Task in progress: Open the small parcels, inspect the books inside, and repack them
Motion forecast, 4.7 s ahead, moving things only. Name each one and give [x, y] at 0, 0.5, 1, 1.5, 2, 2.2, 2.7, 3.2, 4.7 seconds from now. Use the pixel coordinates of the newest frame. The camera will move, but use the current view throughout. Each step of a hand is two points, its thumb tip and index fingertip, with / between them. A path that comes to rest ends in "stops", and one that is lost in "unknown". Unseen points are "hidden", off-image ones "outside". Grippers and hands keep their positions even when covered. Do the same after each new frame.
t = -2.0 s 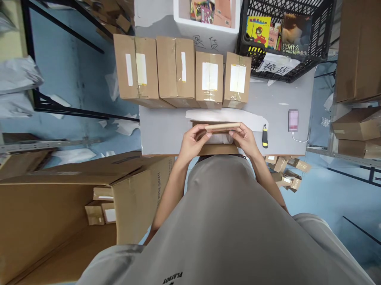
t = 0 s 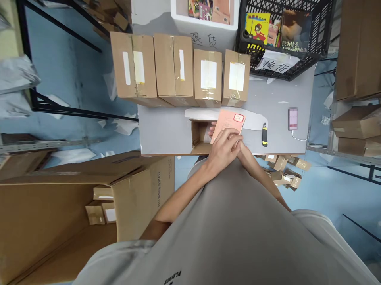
small pink book: [228, 126] [218, 122] [208, 126] [216, 124] [216, 125] [216, 128] [212, 128] [229, 124] [212, 10]
left hand: [237, 142]/[243, 140] [210, 125]/[205, 116] [211, 127]/[221, 128] [207, 129]/[203, 124] [205, 126]/[198, 118] [199, 123]/[203, 120] [198, 124]/[205, 123] [242, 140]/[240, 129] unknown
right hand: [225, 130]/[220, 126] [231, 126]/[228, 124] [202, 143]/[199, 136] [225, 124]/[224, 123] [229, 124]/[228, 121] [230, 123]/[225, 120] [230, 122]/[219, 130] [232, 124]/[226, 128] [245, 117]/[243, 116]

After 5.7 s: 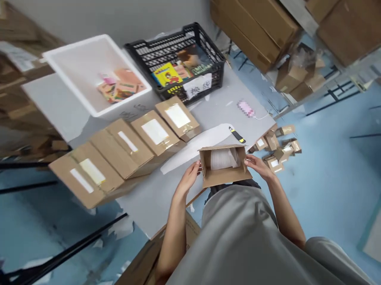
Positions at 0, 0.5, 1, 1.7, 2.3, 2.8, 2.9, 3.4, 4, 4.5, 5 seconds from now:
open cardboard box with white padding: [224, 164] [286, 148] [307, 136] hidden hidden hidden hidden hidden hidden hidden hidden
long taped cardboard parcel: [88, 174] [88, 174] [88, 174] [88, 174] [88, 174] [88, 174] [88, 174] [88, 174] [94, 170] [92, 173] [102, 173]
left hand: [201, 160]/[205, 163] [274, 143]/[270, 145] [299, 143]/[298, 144] [266, 146]/[261, 148] [218, 197]/[217, 198] [179, 197]/[180, 198] [175, 196]/[177, 197] [155, 188]/[159, 191] [121, 178]/[88, 185] [111, 182]/[77, 190] [127, 183]/[91, 187]

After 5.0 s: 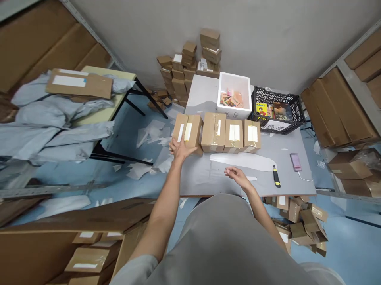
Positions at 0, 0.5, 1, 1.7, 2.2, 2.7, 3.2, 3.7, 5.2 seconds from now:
long taped cardboard parcel: [187, 133] [198, 174] [229, 172] [234, 172] [237, 171] [237, 168] [241, 174] [238, 173] [240, 171]
left hand: [196, 148]/[182, 136] [202, 200]/[193, 180] [220, 191]/[228, 173] [222, 183]/[210, 174] [224, 177]/[221, 174] [222, 180]/[222, 182] [225, 178]/[222, 180] [226, 190]/[224, 182] [223, 173]/[222, 174]
right hand: [225, 171]/[224, 170] [232, 171]/[231, 170] [248, 171]/[249, 169] [262, 180]/[257, 174] [264, 176]/[260, 172] [262, 182]/[259, 175] [266, 173]/[262, 166] [259, 182]/[255, 175] [270, 174]/[263, 169]

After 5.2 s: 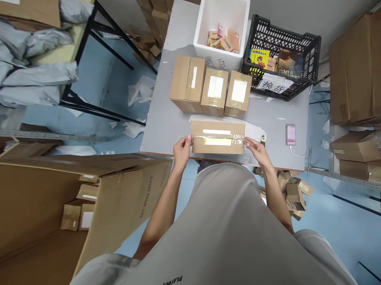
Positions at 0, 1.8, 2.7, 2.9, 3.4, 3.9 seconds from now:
long taped cardboard parcel: [218, 138] [230, 136] [207, 139] [219, 139] [221, 141] [228, 143]
right hand: [246, 144]/[243, 138] [245, 142]/[245, 135] [223, 141]/[225, 142] [237, 141]/[239, 143] [231, 144]/[236, 141] [236, 142]/[245, 137]

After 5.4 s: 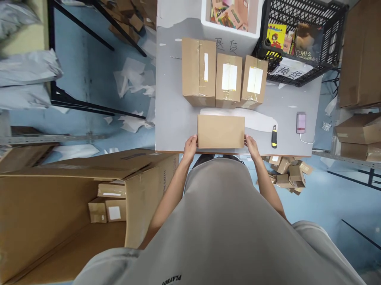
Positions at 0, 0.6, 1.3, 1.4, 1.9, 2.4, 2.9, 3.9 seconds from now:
long taped cardboard parcel: [221, 132] [220, 134] [220, 137] [222, 137] [237, 137] [227, 135] [234, 135] [221, 134]
right hand: [247, 133]/[241, 137] [250, 120]/[241, 126] [240, 134]/[243, 136] [243, 135]/[245, 137] [266, 135]/[263, 136] [246, 135]/[243, 137] [256, 133]/[255, 135] [243, 132]/[243, 134]

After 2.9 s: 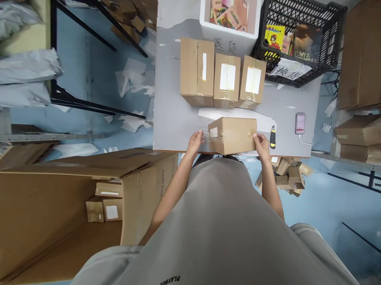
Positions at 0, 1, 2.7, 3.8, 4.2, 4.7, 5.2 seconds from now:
long taped cardboard parcel: [232, 135] [219, 134] [216, 136] [220, 132] [225, 136] [226, 137] [228, 136]
black and yellow utility knife: [273, 138] [273, 138] [273, 138] [245, 139] [250, 137] [210, 138] [202, 139]
left hand: [202, 129]/[204, 133] [198, 135]/[196, 131] unknown
right hand: [253, 133]/[253, 135] [240, 132]/[240, 134] [252, 105]/[256, 105] [244, 131]/[243, 136] [254, 129]/[252, 133] [214, 139]/[219, 137] [207, 140]/[213, 137]

